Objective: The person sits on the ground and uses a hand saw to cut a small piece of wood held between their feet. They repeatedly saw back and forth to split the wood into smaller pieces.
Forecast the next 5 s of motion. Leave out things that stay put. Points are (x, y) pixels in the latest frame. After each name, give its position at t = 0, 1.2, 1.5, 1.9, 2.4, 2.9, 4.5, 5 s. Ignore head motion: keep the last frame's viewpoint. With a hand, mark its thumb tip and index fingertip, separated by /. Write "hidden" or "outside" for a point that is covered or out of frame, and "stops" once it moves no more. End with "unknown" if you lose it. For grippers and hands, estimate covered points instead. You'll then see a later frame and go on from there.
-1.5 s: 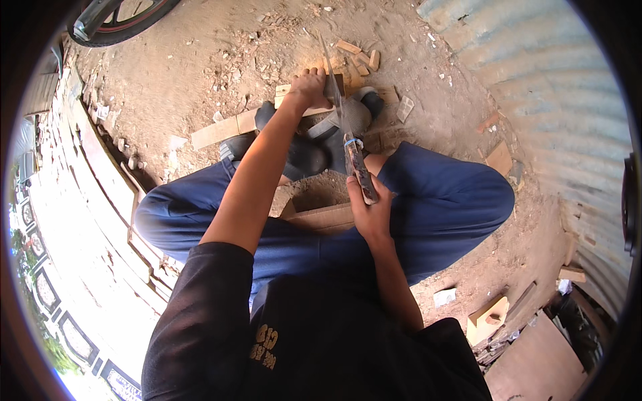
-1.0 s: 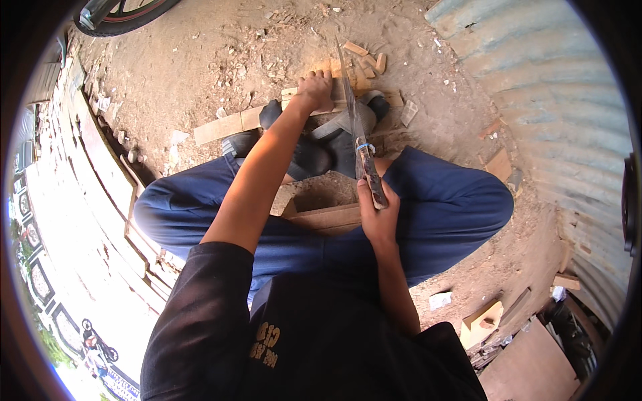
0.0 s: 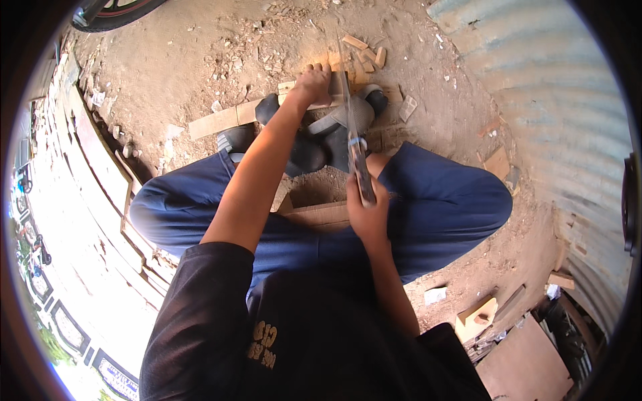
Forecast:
hand saw with wooden handle: (354, 133) (344, 111) (343, 111) (339, 110) (340, 125) (339, 129) (339, 142) (342, 130)
left hand: (325, 101)/(324, 71) (328, 107)/(320, 75) (324, 100)/(318, 74) (327, 110)/(316, 75) (328, 114)/(319, 75) (316, 64)/(305, 78) (311, 74)/(307, 80) (330, 109)/(318, 71)
right hand: (349, 174)/(349, 179) (343, 150)/(344, 156) (343, 148)/(343, 159) (335, 148)/(338, 158) (337, 166)/(340, 174) (336, 173)/(339, 181) (335, 184)/(337, 192) (339, 171)/(342, 180)

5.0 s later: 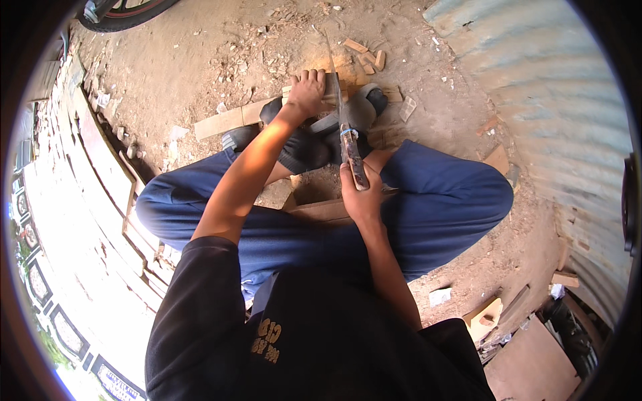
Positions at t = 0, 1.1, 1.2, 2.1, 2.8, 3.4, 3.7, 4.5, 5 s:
hand saw with wooden handle: (345, 125) (353, 154) (355, 165) (342, 118) (344, 123) (349, 150) (346, 143) (346, 140) (341, 106)
right hand: (343, 166)/(345, 174) (353, 210)/(370, 177) (356, 212)/(372, 178) (343, 174)/(360, 133) (343, 173)/(358, 140) (348, 190)/(364, 155) (347, 184)/(361, 148) (346, 179)/(361, 145) (345, 155)/(355, 123)

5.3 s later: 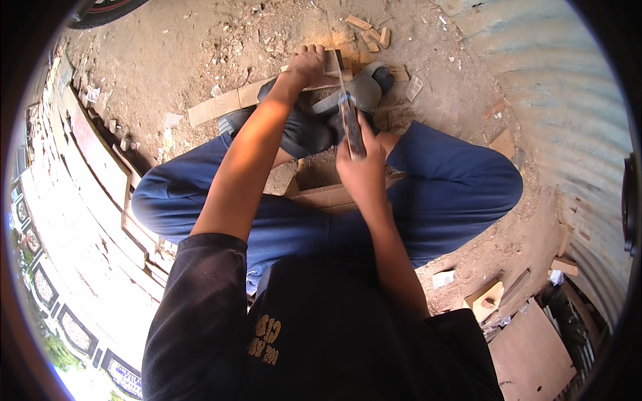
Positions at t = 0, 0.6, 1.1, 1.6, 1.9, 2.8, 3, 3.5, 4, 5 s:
hand saw with wooden handle: (344, 96) (350, 112) (345, 89) (344, 77) (345, 79) (363, 139) (361, 131) (379, 157) (380, 160) (373, 158)
left hand: (339, 84)/(314, 50) (338, 82)/(315, 48) (339, 86)/(316, 52) (335, 81)/(319, 52) (319, 45)/(314, 54) (315, 48)/(310, 61) (312, 48)/(307, 60) (339, 60)/(326, 38) (331, 88)/(325, 58) (326, 79)/(324, 54)
right hand: (346, 143)/(355, 114) (356, 152)/(361, 121) (350, 136)/(354, 105) (347, 117)/(350, 92) (343, 120)/(351, 92) (369, 194)/(380, 159) (364, 188)/(377, 153) (382, 213)/(393, 189) (387, 219)/(397, 190) (378, 218)/(389, 188)

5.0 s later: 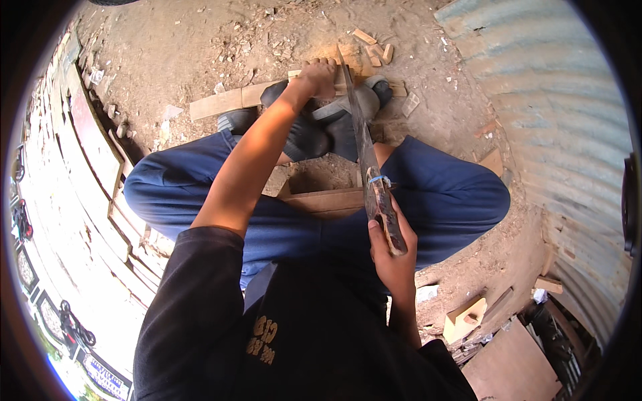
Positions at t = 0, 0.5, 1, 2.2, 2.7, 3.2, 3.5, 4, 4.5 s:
hand saw with wooden handle: (370, 165) (363, 160) (357, 118) (354, 106) (353, 105) (354, 108) (354, 95) (352, 112) (354, 104)
right hand: (372, 223)/(384, 196) (365, 212)/(378, 185) (357, 176)/(368, 146) (351, 148)/(361, 119) (353, 151)/(360, 126) (351, 157)/(360, 129) (351, 143)/(360, 117) stops

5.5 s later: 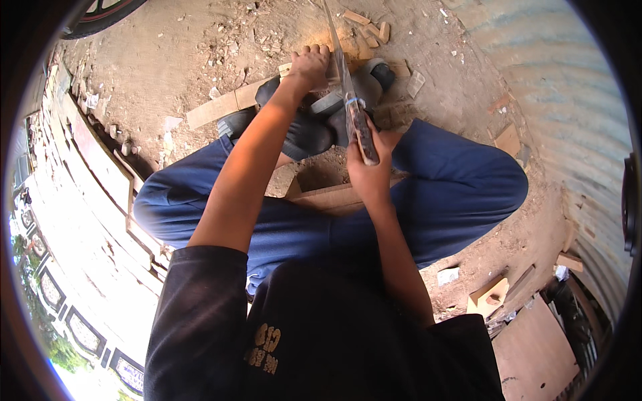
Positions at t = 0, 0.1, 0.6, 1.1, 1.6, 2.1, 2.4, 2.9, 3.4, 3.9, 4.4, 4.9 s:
hand saw with wooden handle: (350, 97) (348, 81) (347, 76) (353, 103) (350, 96) (346, 83) (352, 89) (359, 139) (372, 154) (374, 170) (366, 147) (368, 163)
right hand: (351, 137)/(360, 109) (350, 128)/(356, 101) (349, 122)/(356, 95) (355, 146)/(364, 114) (353, 141)/(357, 113) (346, 130)/(354, 103) (354, 143)/(360, 118) (356, 191)/(377, 153) (374, 220)/(394, 181) (379, 236)/(396, 195) (374, 217)/(388, 178) (367, 222)/(388, 182)

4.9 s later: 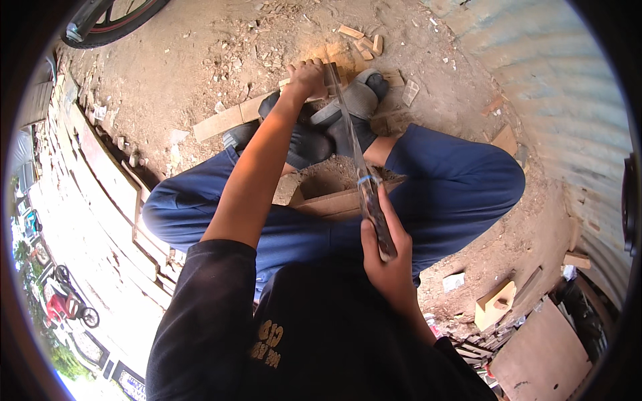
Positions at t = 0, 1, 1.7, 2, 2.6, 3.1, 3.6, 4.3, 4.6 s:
hand saw with wooden handle: (361, 165) (367, 173) (365, 174) (355, 157) (356, 134) (355, 141) (338, 91) (338, 93) (342, 104)
left hand: (324, 97)/(313, 65) (312, 93)/(313, 83) (315, 101)/(314, 77) (311, 97)/(314, 70) (312, 97)/(314, 71) (313, 97)/(314, 69) (314, 101)/(317, 71) (309, 58)/(306, 71) (312, 60)/(309, 74)
right hand: (364, 221)/(382, 182) (378, 236)/(393, 195) (375, 231)/(389, 191) (367, 214)/(381, 174) (365, 187)/(375, 151) (361, 186)/(374, 152) (339, 135)/(353, 105) (338, 129)/(354, 99) (344, 137)/(357, 110)

